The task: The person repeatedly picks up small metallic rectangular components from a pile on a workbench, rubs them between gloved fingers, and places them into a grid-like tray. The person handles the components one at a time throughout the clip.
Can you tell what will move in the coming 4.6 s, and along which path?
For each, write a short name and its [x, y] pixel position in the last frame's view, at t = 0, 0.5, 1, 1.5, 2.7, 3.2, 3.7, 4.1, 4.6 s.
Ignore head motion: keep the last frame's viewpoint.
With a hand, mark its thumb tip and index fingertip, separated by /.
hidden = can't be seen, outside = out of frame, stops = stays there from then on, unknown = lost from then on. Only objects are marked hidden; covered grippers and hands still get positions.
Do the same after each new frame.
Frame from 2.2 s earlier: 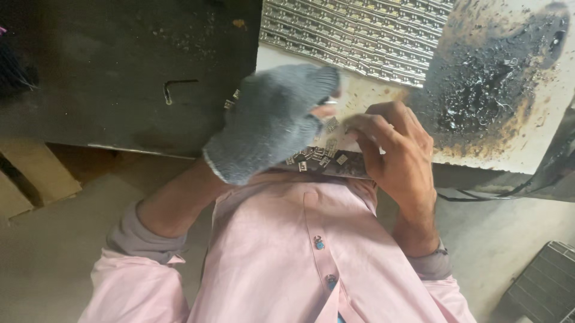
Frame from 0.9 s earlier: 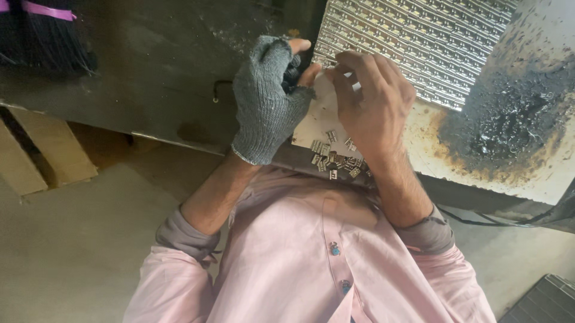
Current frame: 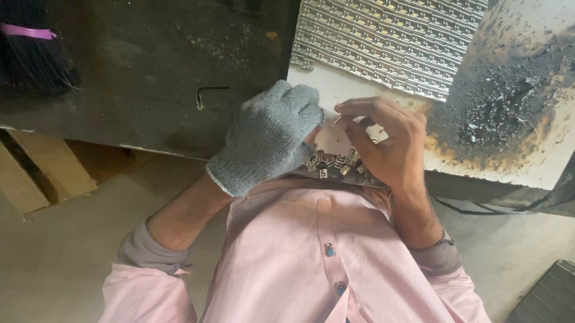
small rectangular metal component: [338, 118] [340, 117] [336, 126] [340, 101] hidden hidden hidden hidden hidden
small rectangular metal component: hidden hidden hidden hidden [356, 146] [357, 111] [348, 88] hidden hidden
left hand: [317, 131]/[315, 112] [336, 124]/[333, 110] [331, 131]/[331, 120] [315, 107]/[314, 97] [325, 118]/[330, 103] [343, 110]/[338, 94] [339, 108]/[340, 86] [345, 108]/[339, 94] [324, 147]/[321, 131]
right hand: [347, 122]/[342, 107] [346, 115]/[354, 107] [342, 131]/[349, 127] [352, 110]/[347, 102] [361, 141]/[359, 132] [370, 123]/[365, 111] [359, 98]/[359, 82] [365, 96]/[369, 82] [384, 129]/[383, 124]

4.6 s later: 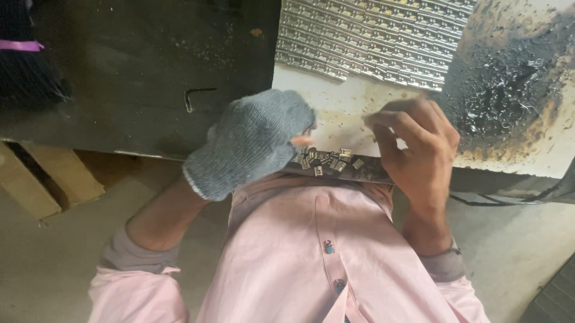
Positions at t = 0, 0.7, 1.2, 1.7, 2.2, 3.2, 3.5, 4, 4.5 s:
bunch of small metal components: [328, 161] [328, 161] [328, 161] [328, 161] [328, 161] [328, 161] [328, 165] [318, 162] [312, 160]
left hand: [311, 142]/[308, 125] [335, 120]/[337, 106] [344, 115]/[351, 93] [301, 162]/[305, 141] [345, 130]/[352, 113] [314, 176]/[307, 160] [313, 183]/[314, 150] [308, 186]/[313, 153] [304, 191]/[293, 174]
right hand: [374, 120]/[372, 115] [371, 122]/[375, 105] [378, 110]/[373, 93] [346, 160]/[346, 145] [382, 133]/[379, 115] [362, 185]/[366, 165] [340, 185]/[345, 161] [327, 177]/[322, 154] [320, 178]/[318, 155]

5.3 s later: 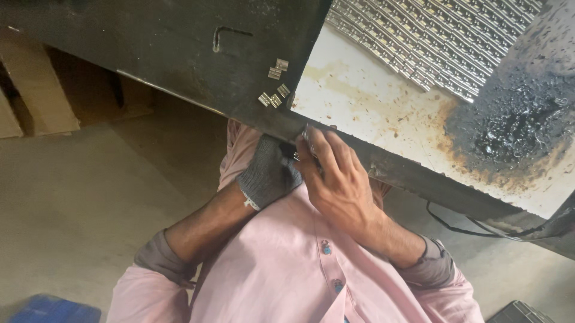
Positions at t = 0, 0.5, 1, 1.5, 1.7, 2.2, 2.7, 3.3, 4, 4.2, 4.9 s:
bunch of small metal components: [301, 148] [298, 171] [358, 153] [444, 127] [448, 114] stops
left hand: [289, 122]/[308, 124] [297, 147]/[306, 154] [480, 188]/[506, 132] [393, 143]/[403, 120] [389, 137]/[408, 108] [357, 98]/[367, 86] [324, 72]/[325, 56] [327, 36]/[317, 10] [405, 119]/[403, 116] [394, 109]/[397, 104] [349, 90]/[343, 78]
right hand: [304, 167]/[304, 140] [308, 209]/[302, 183] [466, 135]/[439, 105] [523, 135]/[482, 117] [530, 137]/[492, 116] [455, 137]/[463, 124] [353, 93]/[347, 71] [344, 47]/[356, 20] [447, 137]/[449, 118] [440, 127]/[445, 120] [389, 111]/[387, 94]

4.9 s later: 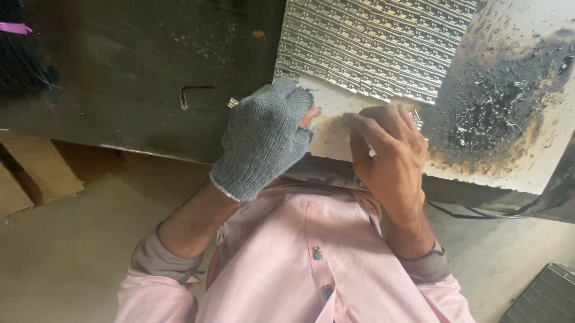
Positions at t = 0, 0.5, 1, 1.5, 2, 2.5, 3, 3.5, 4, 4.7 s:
small rectangular metal component: hidden hidden hidden [388, 131] [369, 137] [363, 143] [364, 151] [360, 161] [365, 122] [354, 147]
left hand: [314, 119]/[305, 111] [301, 102]/[308, 75] [308, 124]/[311, 106] [380, 142]/[379, 128] [363, 135]/[379, 123] [367, 148]/[373, 131] [355, 151]/[358, 138] [348, 163]/[353, 152] [325, 134]/[334, 118] [343, 151]/[352, 137]
right hand: [355, 131]/[349, 117] [324, 101]/[319, 85] [375, 120]/[380, 106] [392, 138]/[400, 130] [371, 142]/[383, 129] [374, 154]/[373, 142] [367, 164]/[373, 151] [361, 159]/[373, 161] [371, 132]/[371, 125] [351, 151]/[364, 148]

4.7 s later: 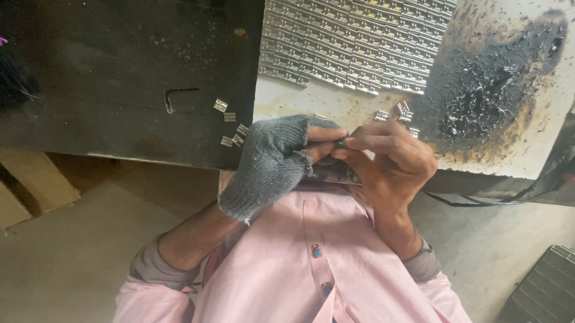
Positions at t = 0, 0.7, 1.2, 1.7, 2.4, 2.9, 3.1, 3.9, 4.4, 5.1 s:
small rectangular metal component: [342, 142] [337, 110] hidden hidden hidden hidden hidden hidden hidden hidden
small rectangular metal component: hidden [319, 119] [319, 119] [326, 116] [335, 114] hidden hidden hidden hidden hidden
small rectangular metal component: hidden hidden hidden hidden hidden hidden hidden [408, 117] [377, 121] [366, 105]
left hand: [332, 147]/[340, 132] [309, 124]/[314, 100] [313, 111]/[308, 86] [329, 129]/[326, 123] [327, 137]/[327, 119] [333, 121]/[328, 100] [334, 119]/[327, 98] [379, 145]/[380, 134] [344, 132]/[344, 123] [352, 127]/[353, 105]
right hand: [340, 146]/[353, 142] [347, 125]/[344, 108] [330, 101]/[339, 81] [382, 131]/[383, 116] [366, 119]/[361, 101] [354, 106]/[359, 86] [351, 104]/[363, 79] [408, 123]/[419, 116] [375, 126]/[386, 119] [371, 120]/[376, 107]

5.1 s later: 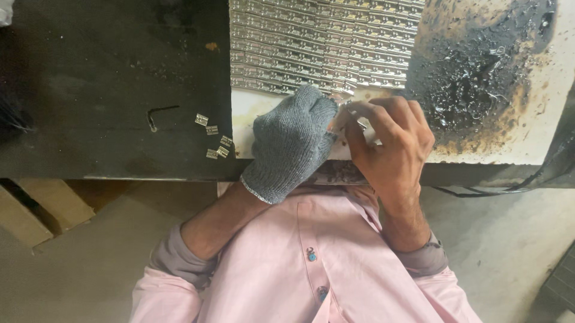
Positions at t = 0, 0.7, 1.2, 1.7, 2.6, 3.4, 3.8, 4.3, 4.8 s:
left hand: [334, 128]/[331, 106] [350, 135]/[353, 131] [261, 132]/[258, 130] [257, 129]/[248, 123] [238, 98]/[218, 76] [243, 119]/[228, 109] [363, 152]/[361, 149] [274, 128]/[277, 100] [263, 121]/[261, 83]
right hand: [353, 118]/[355, 105] [394, 133]/[390, 114] [382, 134]/[383, 123] [316, 139]/[301, 136] [267, 109]/[252, 95] [323, 128]/[317, 118] [398, 123]/[401, 116] [297, 122]/[282, 101] [287, 107]/[290, 76]

